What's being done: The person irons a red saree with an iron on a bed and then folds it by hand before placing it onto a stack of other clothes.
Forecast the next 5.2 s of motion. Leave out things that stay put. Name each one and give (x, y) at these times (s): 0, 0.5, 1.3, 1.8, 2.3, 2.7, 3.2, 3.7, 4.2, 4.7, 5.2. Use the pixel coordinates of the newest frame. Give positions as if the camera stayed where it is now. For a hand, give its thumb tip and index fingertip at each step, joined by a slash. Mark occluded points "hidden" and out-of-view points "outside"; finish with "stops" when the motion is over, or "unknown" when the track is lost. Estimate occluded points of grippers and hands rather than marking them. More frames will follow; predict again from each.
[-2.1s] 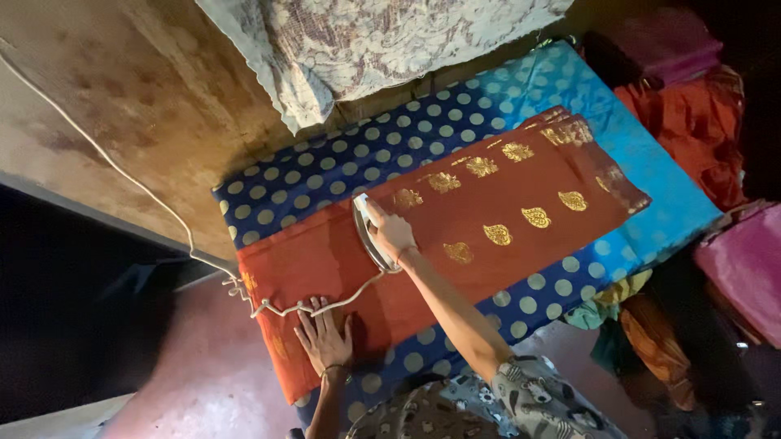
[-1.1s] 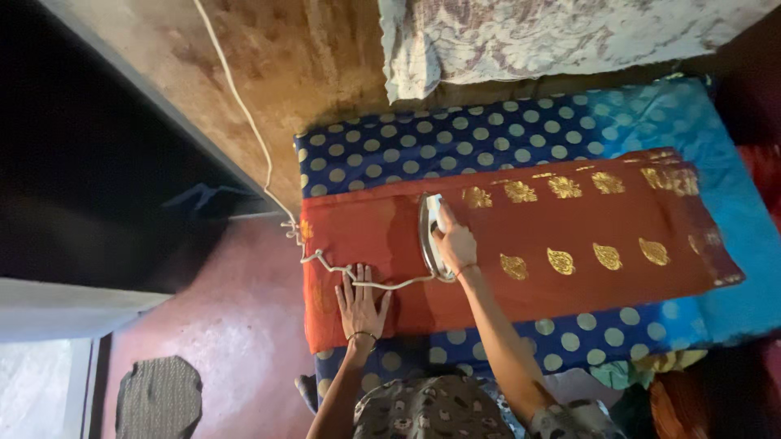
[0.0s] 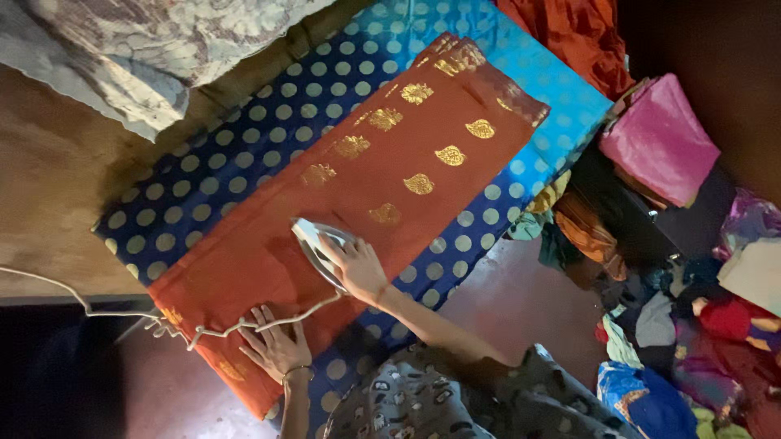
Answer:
white electric iron: (327, 252) (327, 249) (346, 266) (329, 204) (343, 238) (348, 250) (316, 202) (358, 257) (316, 193) (362, 252) (341, 202)
left hand: (296, 317)/(261, 305) (299, 314)/(264, 302) (309, 324)/(268, 321) (334, 317)/(300, 300) (332, 318)/(290, 307) (332, 318)/(288, 307) (330, 316)/(288, 306) (329, 320)/(289, 307) (332, 318)/(291, 305) (330, 318)/(291, 306) (335, 310)/(294, 301)
right hand: (336, 269)/(321, 235) (334, 263)/(321, 230) (354, 281)/(347, 244) (336, 207)/(326, 172) (354, 245)/(342, 214) (362, 258)/(349, 225) (323, 206)/(311, 171) (373, 266)/(362, 233) (324, 197)/(313, 160) (376, 259)/(366, 227) (349, 208)/(339, 174)

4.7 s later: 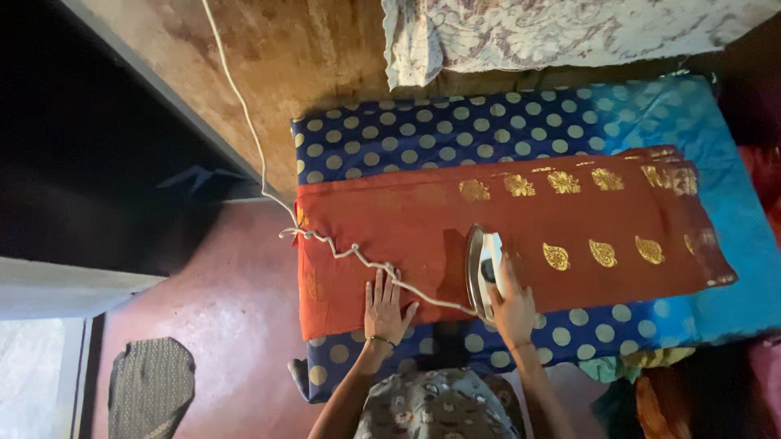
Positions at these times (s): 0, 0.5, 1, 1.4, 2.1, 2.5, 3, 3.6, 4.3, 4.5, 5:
white electric iron: (486, 273) (490, 220) (481, 238) (490, 248) (494, 225) (510, 277) (512, 191) (534, 276) (532, 201) (538, 236) (548, 250)
left hand: (416, 303)/(395, 271) (422, 300)/(399, 269) (473, 297)/(452, 269) (467, 302)/(462, 274) (468, 290)/(454, 264) stops
right hand: (491, 287)/(506, 256) (493, 230)/(509, 198) (492, 253)/(509, 216) (503, 261)/(518, 227) (504, 238)/(519, 203) (525, 295)/(536, 260) (517, 198)/(538, 165) (552, 290)/(571, 255) (546, 208)/(565, 175) (555, 247)/(572, 213) (564, 264)/(585, 232)

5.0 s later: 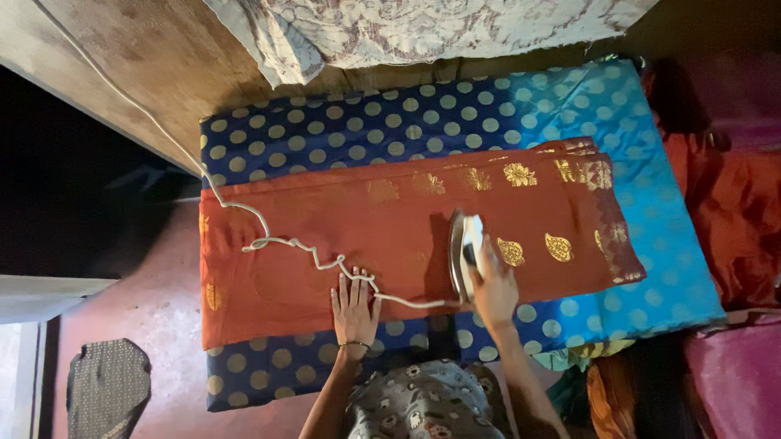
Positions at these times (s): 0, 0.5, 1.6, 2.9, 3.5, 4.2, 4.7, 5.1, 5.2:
white electric iron: (467, 255) (475, 209) (417, 204) (387, 259) (387, 259) (387, 259) (385, 257) (398, 241) (403, 226)
red saree with gold motifs: (419, 243) (419, 243) (403, 247) (420, 252) (416, 242) (415, 249) (392, 251) stops
left hand: (378, 298)/(363, 272) (380, 298)/(362, 270) (204, 313)/(221, 315) (299, 231)/(293, 208) (297, 198)/(296, 196) (323, 252)/(314, 240) (356, 331)/(352, 316) (363, 290)/(344, 259) (365, 285)/(351, 255)
right hand: (471, 271)/(488, 238) (474, 218)/(494, 183) (420, 214)/(427, 178) (404, 192)/(410, 170) (399, 179)/(415, 176) (518, 146)/(537, 128) (385, 273)/(379, 236) (396, 258)/(400, 224) (399, 240)/(401, 205)

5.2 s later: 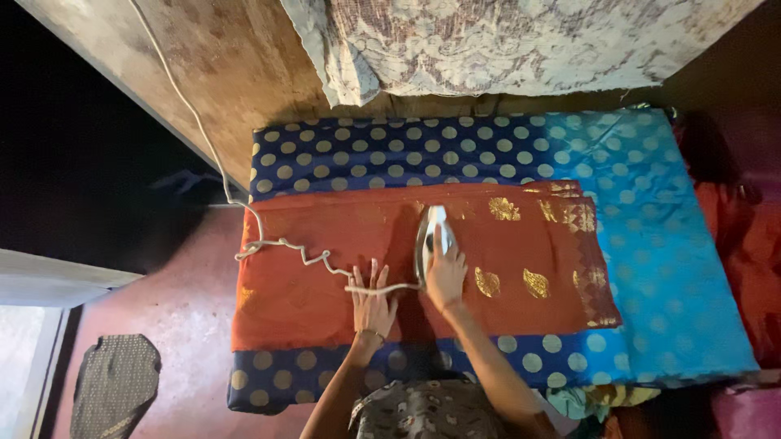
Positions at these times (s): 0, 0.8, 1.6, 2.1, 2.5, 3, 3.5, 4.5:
white electric iron: (436, 245) (465, 302) (479, 239) (487, 299) (497, 227) (501, 278) (519, 257) (544, 287)
left hand: (395, 299)/(384, 268) (414, 299)/(397, 272) (415, 299)/(399, 270) (413, 299)/(397, 271) (416, 297)/(398, 269) (415, 299)/(397, 269) (414, 300)/(398, 271) (471, 310)/(462, 275)
right hand: (432, 258)/(438, 225) (467, 325)/(475, 289) (475, 251)/(487, 219) (487, 315)/(499, 284) (493, 233)/(508, 202) (498, 290)/(513, 259) (518, 267)/(533, 236) (550, 299)/(563, 269)

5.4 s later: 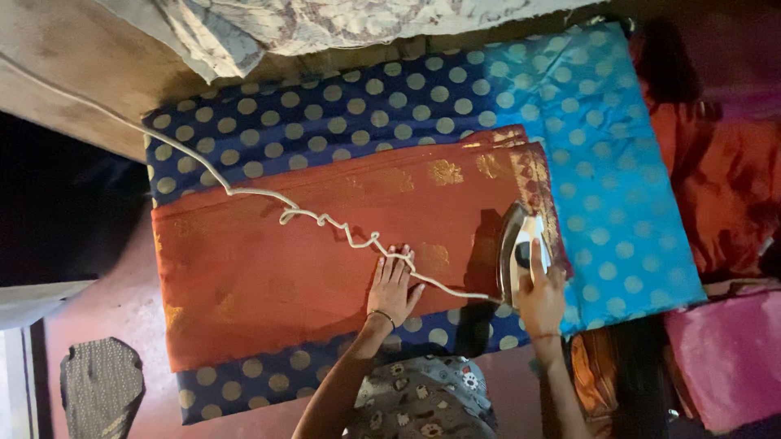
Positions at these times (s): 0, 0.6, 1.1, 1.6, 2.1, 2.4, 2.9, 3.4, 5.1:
white electric iron: (524, 254) (534, 171) (551, 246) (520, 248) (306, 281) (291, 249) (299, 267) (172, 109) (183, 86)
left hand: (421, 285)/(409, 252) (424, 285)/(412, 250) (421, 287)/(409, 253) (425, 300)/(410, 270) (272, 307)/(232, 293) (258, 326)/(223, 302) (227, 292)/(225, 279) (102, 187)/(100, 178) (273, 290)/(257, 258)
right hand: (525, 275)/(537, 241) (536, 181)/(548, 145) (554, 263)/(570, 229) (522, 268)/(558, 234) (327, 289)/(319, 254) (308, 259)/(306, 223) (310, 272)/(325, 240) (181, 140)/(196, 117) unknown

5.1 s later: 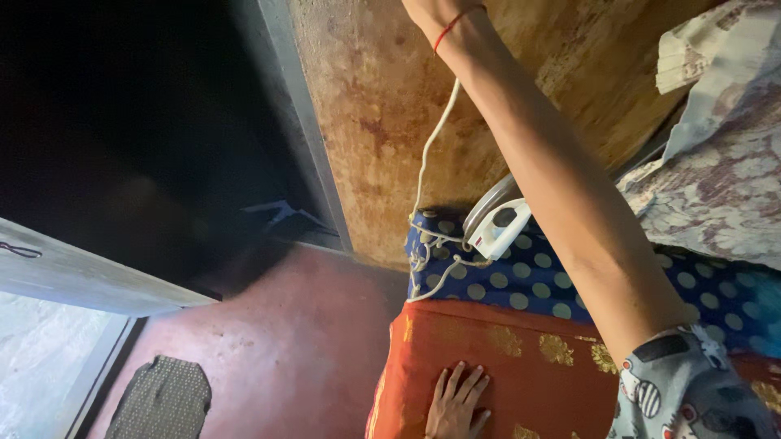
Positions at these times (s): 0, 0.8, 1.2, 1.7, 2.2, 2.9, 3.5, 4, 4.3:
red saree with gold motifs: (561, 384) (561, 384) (561, 384) (561, 384) (561, 384) (576, 397) (574, 407) (609, 406) (665, 433)
left hand: (487, 416)/(485, 377) (489, 411)/(488, 374) outside/(495, 401) outside/(497, 407) outside outside outside outside outside

